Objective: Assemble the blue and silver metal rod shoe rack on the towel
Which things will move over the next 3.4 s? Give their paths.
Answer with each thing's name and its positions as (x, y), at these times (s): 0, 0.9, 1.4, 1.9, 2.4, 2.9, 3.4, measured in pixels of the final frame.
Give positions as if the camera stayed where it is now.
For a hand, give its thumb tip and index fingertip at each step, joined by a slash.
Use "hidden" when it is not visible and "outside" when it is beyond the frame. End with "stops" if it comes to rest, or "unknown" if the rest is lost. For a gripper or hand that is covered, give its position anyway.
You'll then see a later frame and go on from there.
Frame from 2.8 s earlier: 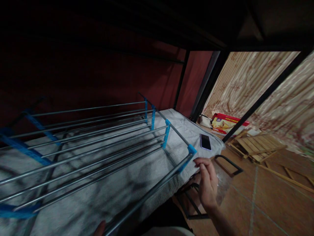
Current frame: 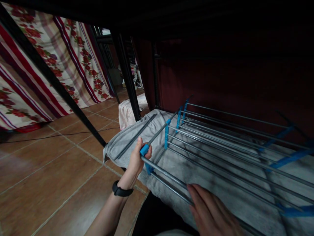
blue and silver shoe rack: (221, 154) (221, 152) (219, 151) (217, 151) stops
silver metal rod: (204, 198) (199, 196) (198, 195) (198, 195) stops
left hand: (141, 138)/(150, 154) (149, 144)/(148, 150) (149, 145)/(147, 150) (148, 145)/(150, 151) (149, 144)/(151, 151) (149, 144)/(151, 151) (146, 141)/(152, 151)
right hand: (186, 203)/(180, 184) (151, 163)/(144, 157) (152, 164)/(144, 156) (155, 163)/(147, 154) (154, 162)/(146, 155) (153, 162)/(147, 156) (152, 161)/(147, 157)

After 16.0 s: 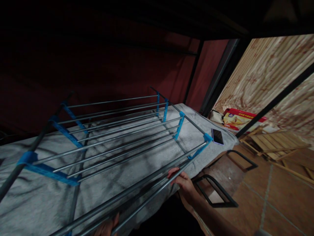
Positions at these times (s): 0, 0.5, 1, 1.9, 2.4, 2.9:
blue and silver shoe rack: (125, 141) (125, 141) (125, 141) (125, 141) (125, 141) (124, 149)
silver metal rod: (145, 203) (146, 195) (135, 203) outside outside outside
right hand: (173, 180)/(170, 175) (178, 172)/(175, 168) (165, 197)/(161, 203) outside outside outside

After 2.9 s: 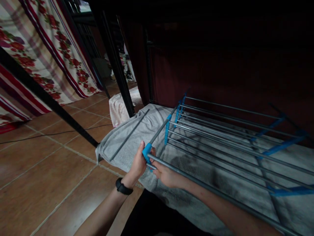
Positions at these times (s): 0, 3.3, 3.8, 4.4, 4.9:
blue and silver shoe rack: (218, 149) (223, 149) (225, 148) (223, 145) (223, 146)
silver metal rod: (153, 168) hidden (217, 200) (156, 160) (157, 160)
left hand: (144, 143)/(152, 157) (152, 144)/(156, 159) (154, 140)/(156, 157) (157, 143)/(154, 153) (157, 145)/(155, 154)

